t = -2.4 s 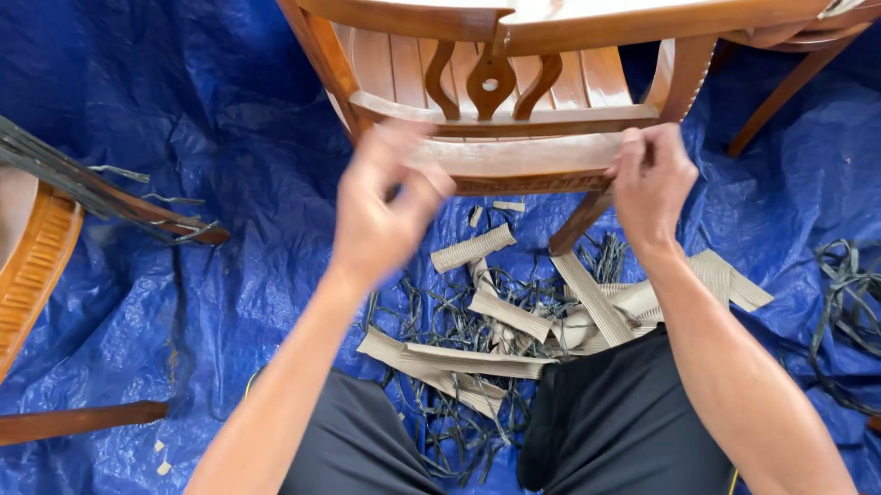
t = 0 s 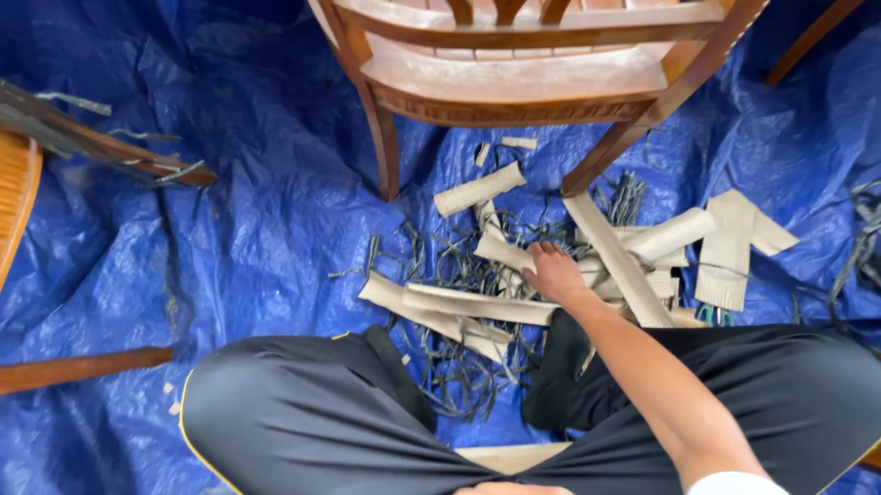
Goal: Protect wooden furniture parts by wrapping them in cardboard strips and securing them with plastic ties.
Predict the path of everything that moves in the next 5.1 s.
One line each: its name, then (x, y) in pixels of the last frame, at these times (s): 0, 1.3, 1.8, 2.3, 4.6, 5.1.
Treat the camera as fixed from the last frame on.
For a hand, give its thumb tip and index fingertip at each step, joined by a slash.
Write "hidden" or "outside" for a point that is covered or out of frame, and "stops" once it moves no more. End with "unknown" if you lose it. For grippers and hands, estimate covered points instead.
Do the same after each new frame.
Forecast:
corrugated cardboard strip: (515, 257) (375, 44) (392, 52) (397, 44) (437, 37) (497, 150)
right hand: (529, 267)/(533, 251) (463, 70)/(449, 45) (479, 93)/(503, 89) (489, 39)/(477, 63) (514, 28)/(514, 33) (627, 156)/(617, 149)

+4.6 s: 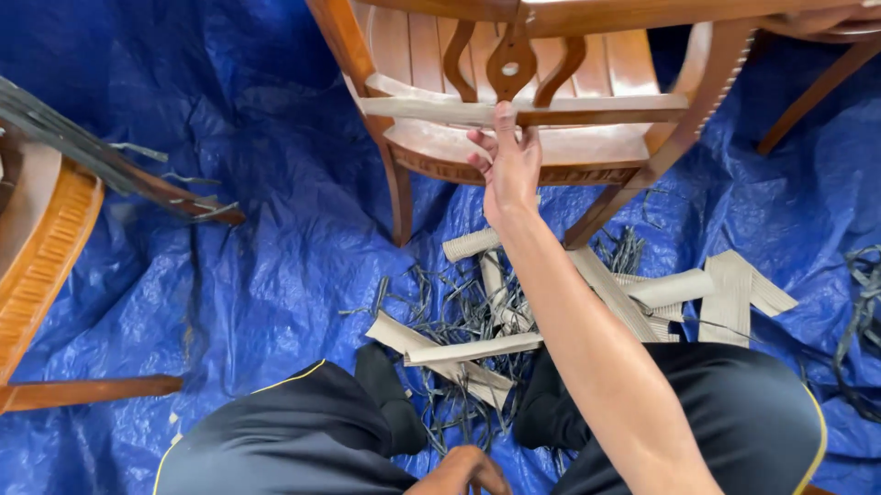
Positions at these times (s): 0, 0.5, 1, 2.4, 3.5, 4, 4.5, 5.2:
corrugated cardboard strip: (447, 111) (487, 194) (465, 191) (418, 130) (422, 122) (429, 121) (423, 123) (431, 124)
dark gray plastic tie: hidden hidden hidden (507, 279) (450, 179) (443, 171) (436, 151) (431, 152)
right hand: (505, 108)/(506, 111) (579, 200)/(575, 197) (537, 191)/(537, 186) (505, 273)/(509, 270) (448, 187)/(447, 204) (444, 138)/(438, 139) (431, 119)/(434, 128) (429, 118)/(427, 128)

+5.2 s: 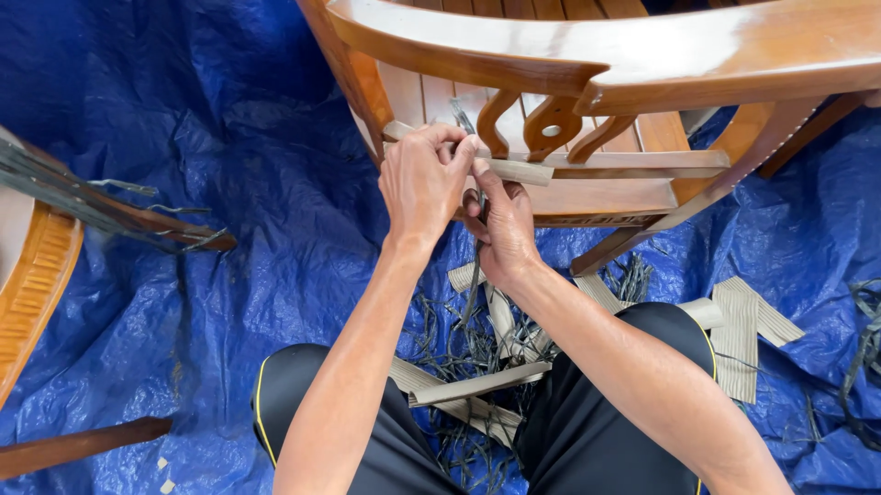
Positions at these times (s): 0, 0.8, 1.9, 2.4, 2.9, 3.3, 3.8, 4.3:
dark gray plastic tie: (480, 197) (457, 154) (448, 178) (484, 189) (479, 172) (475, 173) (473, 165) (472, 163)
left hand: (475, 138)/(465, 142) (471, 165)/(476, 151) (466, 195)/(466, 175) (464, 177)/(477, 147) (469, 160)/(472, 143) (457, 173)/(475, 145) (470, 187)/(474, 178) (469, 188)/(473, 180)
right hand: (480, 161)/(471, 167) (477, 165)/(466, 197) (452, 118)/(432, 112) (494, 200)/(482, 192) (471, 172)/(469, 157) (481, 201)/(468, 213) (484, 225)/(475, 217) (483, 215)/(477, 203)

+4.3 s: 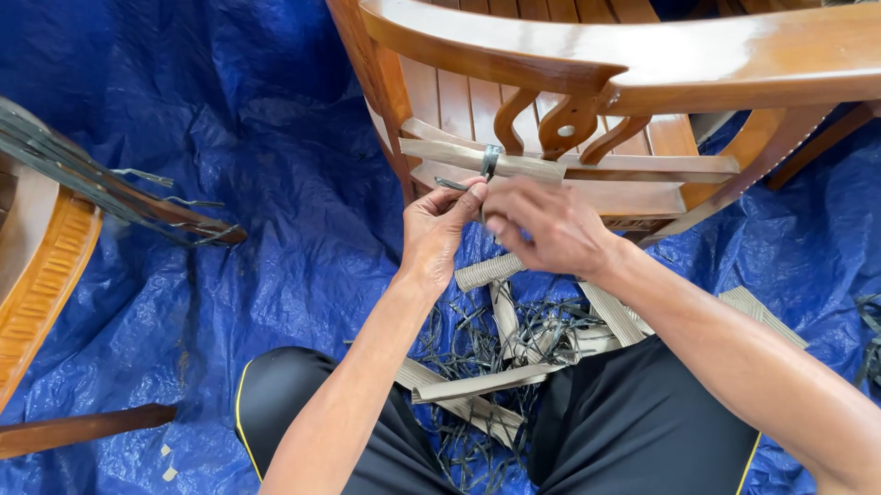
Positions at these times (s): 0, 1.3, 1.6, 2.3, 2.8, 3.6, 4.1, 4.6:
left hand: (483, 192)/(486, 184) (471, 206)/(472, 215) (470, 216)/(462, 216) (463, 156)/(469, 156) (485, 180)/(480, 170) (463, 161)/(464, 182) (481, 189)/(482, 191) (486, 203)/(478, 205)
right hand: (496, 219)/(491, 206) (508, 162)/(499, 151) (507, 171)/(495, 156) (492, 174)/(493, 170) (495, 189)/(484, 180) (502, 160)/(491, 144) (507, 141)/(512, 136) (504, 196)/(498, 175)

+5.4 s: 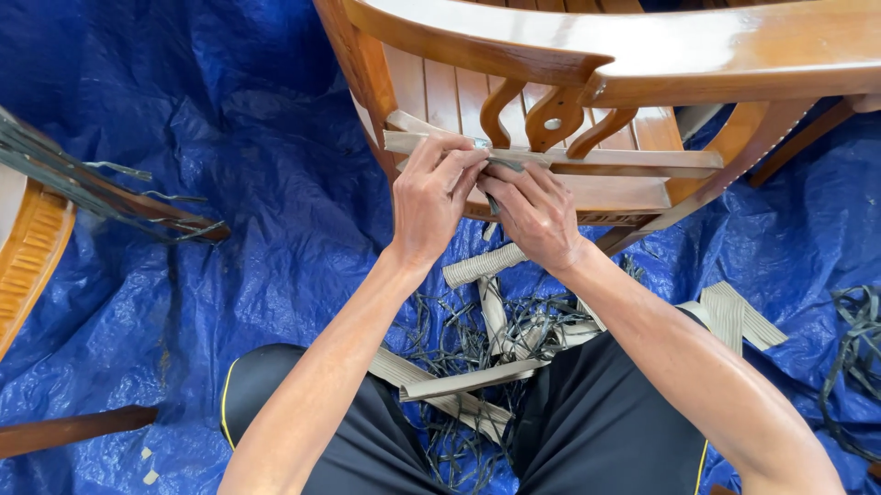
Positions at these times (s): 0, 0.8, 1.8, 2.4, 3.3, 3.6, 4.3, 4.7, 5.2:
left hand: (480, 166)/(481, 151) (476, 182)/(478, 171) (478, 185)/(479, 170) (473, 183)/(471, 173) (460, 203)/(457, 195) (441, 281)/(438, 273) (421, 314)/(426, 306) (436, 336)/(438, 331) (470, 305)/(470, 304)
right hand: (495, 189)/(485, 180) (497, 179)/(504, 173) (490, 180)/(486, 180) (493, 184)/(495, 187) (525, 215)/(532, 216) (511, 240)/(523, 247) (519, 262)/(529, 259) (520, 265)/(527, 261) (506, 274)/(508, 253)

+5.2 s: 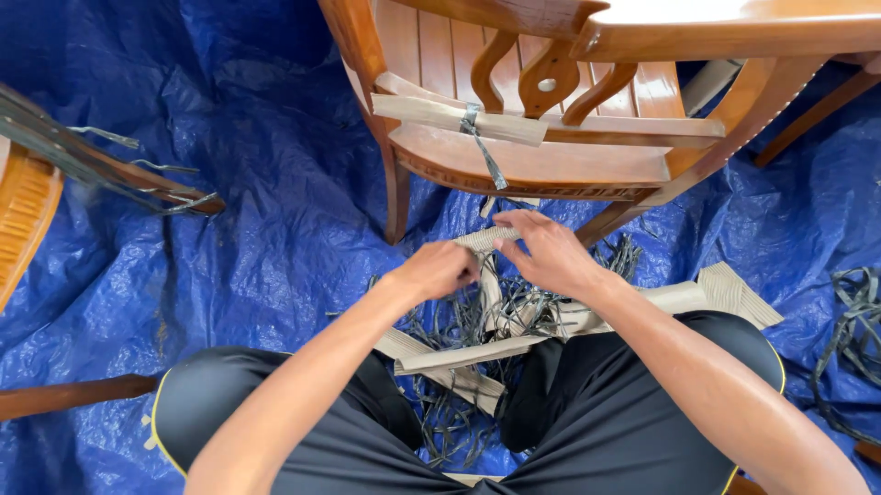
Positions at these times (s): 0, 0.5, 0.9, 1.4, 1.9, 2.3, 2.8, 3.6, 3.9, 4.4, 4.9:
dark gray plastic tie: (465, 279) (472, 271) (454, 221) (435, 163) (428, 142) (428, 89) (430, 144) (400, 98) (410, 98) (427, 97) (429, 99)
left hand: (465, 280)/(465, 279) (443, 197)/(449, 186) (430, 103)/(434, 123) (423, 97)/(433, 119) (418, 96)/(429, 117) (419, 91)/(403, 88) (441, 77)/(429, 86) (415, 95)/(411, 92) (421, 121)/(421, 100) (425, 112)/(428, 91) (425, 102)/(423, 96)
right hand: (499, 245)/(501, 224) (488, 231)/(468, 246) (455, 187)/(440, 188) (438, 132)/(435, 123) (438, 106)/(439, 106) (438, 108)/(433, 101) (437, 112)/(434, 121) (426, 32)/(408, 43) outside/(410, 3) (455, 148)/(444, 141) (436, 114)/(428, 111)

